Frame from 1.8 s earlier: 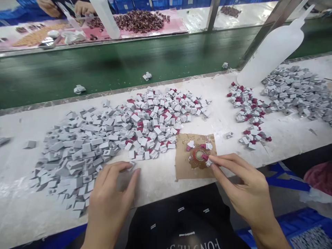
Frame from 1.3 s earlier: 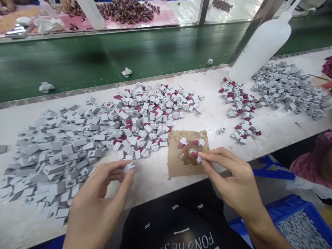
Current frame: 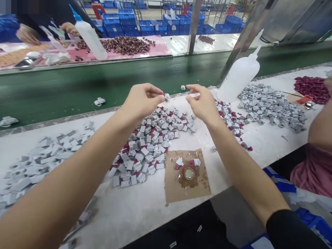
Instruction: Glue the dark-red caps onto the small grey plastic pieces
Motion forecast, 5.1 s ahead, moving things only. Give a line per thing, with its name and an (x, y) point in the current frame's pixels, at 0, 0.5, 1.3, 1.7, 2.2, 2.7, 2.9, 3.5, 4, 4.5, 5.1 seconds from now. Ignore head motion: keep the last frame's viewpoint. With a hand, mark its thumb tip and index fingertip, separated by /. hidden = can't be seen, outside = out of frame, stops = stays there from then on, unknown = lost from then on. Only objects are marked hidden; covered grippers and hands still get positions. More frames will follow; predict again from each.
grey piece with dark-red cap: (167, 96) (159, 89) (134, 111) stops
small grey plastic block: (162, 97) (153, 101) (131, 111) stops
grey piece with dark-red cap: (183, 87) (181, 85) (213, 167) (214, 167) (200, 182) (195, 183) (195, 181) (205, 182) (201, 190) (196, 162) (161, 88)
small grey plastic block: hidden hidden hidden hidden (136, 204) (137, 210) (144, 207) (194, 181) (193, 187) (185, 160) (158, 88)
grey piece with dark-red cap: hidden hidden hidden hidden (194, 88) (194, 88) (194, 88) (194, 88) (194, 88) (194, 88) (198, 115)
left hand: (166, 96)/(164, 99) (163, 88)/(157, 81) (84, 193)/(90, 188) (90, 195)/(91, 183) (133, 209)/(137, 208) (138, 208)/(140, 198) (147, 206)/(148, 199) (201, 182)/(199, 175) (193, 184)/(201, 181) (196, 162)/(193, 163) (165, 87)/(161, 87)
right hand: (186, 98)/(182, 88) (179, 89)/(176, 85) (215, 171)/(215, 166) (215, 170)/(213, 164) (206, 183)/(200, 177) (202, 183)/(192, 181) (201, 181)/(194, 178) (207, 181)/(205, 174) (200, 187)/(196, 183) (195, 163)/(191, 158) (174, 84)/(176, 81)

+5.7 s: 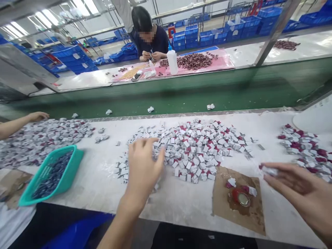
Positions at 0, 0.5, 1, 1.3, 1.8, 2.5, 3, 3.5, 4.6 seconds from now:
grey piece with dark-red cap: (268, 170) (279, 202) (267, 208) (259, 208) (269, 208) (280, 205) (263, 143) (224, 103) (201, 117)
small grey plastic block: hidden hidden (195, 191) (198, 192) (230, 193) (256, 194) (241, 141) hidden (198, 118)
grey piece with dark-red cap: hidden (288, 119) (288, 119) (288, 119) (288, 119) (288, 119) (288, 119) (243, 98) (268, 229)
left hand: (163, 144)/(163, 139) (152, 154)/(148, 154) (197, 193)/(199, 190) (200, 197)/(202, 191) (236, 199)/(231, 192) (262, 200)/(262, 196) (250, 145)/(248, 142) (227, 98)/(221, 97) (147, 172)/(144, 164)
right hand: (262, 172)/(262, 165) (275, 203)/(277, 197) (263, 207)/(264, 201) (260, 210)/(255, 203) (263, 208)/(262, 201) (265, 203)/(265, 196) (253, 144)/(247, 137) (236, 96)/(237, 96) (271, 229)/(268, 218)

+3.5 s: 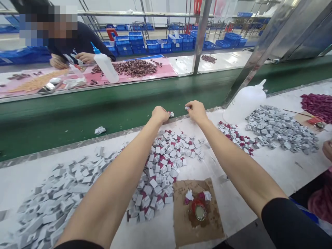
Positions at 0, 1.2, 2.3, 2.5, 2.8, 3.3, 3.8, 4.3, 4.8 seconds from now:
grey piece with dark-red cap: (172, 114) (127, 151) stops
grey piece with dark-red cap: (187, 107) (225, 247) (211, 225) (218, 223) (216, 212) (212, 211) (192, 153) (169, 114) (155, 120)
small grey plastic block: hidden hidden (141, 232) (165, 218) (197, 196) (201, 202) (188, 151) (168, 134) (152, 120)
grey piece with dark-red cap: hidden hidden hidden hidden hidden hidden hidden (222, 135) (219, 189)
left hand: (174, 108)/(169, 108) outside outside/(141, 239) (169, 244)/(164, 231) (209, 218)/(204, 208) (213, 219)/(210, 211) (195, 157)/(193, 156) (172, 105)/(167, 117) (217, 195)/(218, 193)
right hand: (181, 107)/(182, 106) outside/(226, 231) (216, 228)/(210, 224) (220, 225)/(218, 220) (220, 220)/(216, 209) (215, 218)/(214, 211) (219, 163)/(214, 155) (219, 137)/(219, 135) (224, 194)/(218, 184)

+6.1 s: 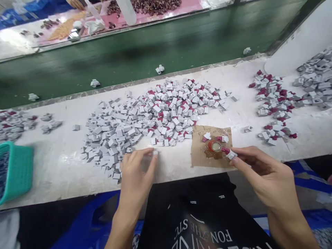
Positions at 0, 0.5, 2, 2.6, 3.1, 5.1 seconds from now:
grey piece with dark-red cap: (229, 154) (232, 151) (241, 142) (252, 135) (180, 65) (139, 62)
small grey plastic block: (155, 152) (170, 159) (227, 139) (238, 134) hidden (136, 64)
grey piece with dark-red cap: (247, 50) (247, 50) (247, 50) (247, 50) (247, 50) (234, 121)
left hand: (154, 155)/(154, 152) (165, 161)/(170, 155) (232, 142)/(228, 140) (237, 141)/(236, 140) (180, 67)/(178, 65) unknown
right hand: (231, 156)/(230, 151) (232, 154)/(231, 149) (240, 144)/(238, 139) (239, 142)/(235, 135) (262, 117)/(255, 113) (234, 123)/(235, 121)

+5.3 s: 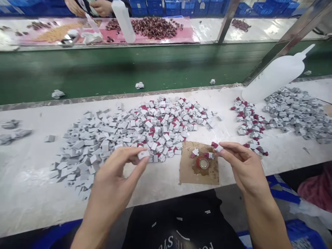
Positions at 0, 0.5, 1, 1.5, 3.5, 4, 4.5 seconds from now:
grey piece with dark-red cap: (217, 147) (210, 166) (213, 165) (228, 153) (167, 83) stops
small grey plastic block: (143, 155) (162, 171) (184, 163) (213, 150) (164, 84) stops
grey piece with dark-red cap: (213, 82) (213, 82) (213, 82) (213, 82) (227, 161) (223, 167) (216, 165)
small grey plastic block: hidden hidden hidden hidden hidden (165, 172) (173, 175)
left hand: (145, 158)/(147, 152) (161, 174)/(165, 168) (186, 167)/(187, 160) (217, 154)/(215, 148) (127, 117)/(125, 116) (161, 174)/(164, 168) (168, 178)/(167, 176)
right hand: (219, 149)/(219, 146) (215, 169)/(211, 166) (216, 165)/(213, 163) (226, 156)/(225, 151) (229, 166)/(231, 160) (222, 170)/(220, 163) (215, 169)/(209, 165)

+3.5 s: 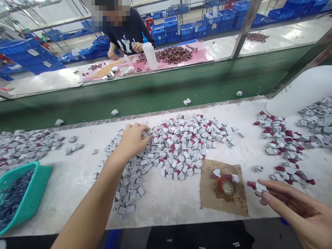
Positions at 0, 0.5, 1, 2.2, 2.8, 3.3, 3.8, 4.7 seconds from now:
grey piece with dark-red cap: (258, 187) (253, 196) (244, 193) (242, 182) (196, 98) (200, 100) (193, 106) (193, 106)
small grey plastic block: hidden (190, 194) (197, 197) (231, 178) (193, 99) (192, 102) (191, 107) (191, 107)
grey piece with dark-red cap: (239, 93) (239, 93) (239, 93) (239, 93) (204, 96) hidden hidden (248, 198)
left hand: (153, 134)/(150, 133) (183, 193)/(186, 186) (190, 198)/(189, 196) (229, 178)/(233, 176) (198, 97)/(194, 96) (199, 103)/(197, 99) (150, 133)/(144, 138) (186, 193)/(187, 187)
right hand: (260, 193)/(261, 184) (252, 197)/(249, 189) (243, 195)/(235, 190) (236, 183)/(234, 177) (205, 99)/(199, 95) unknown

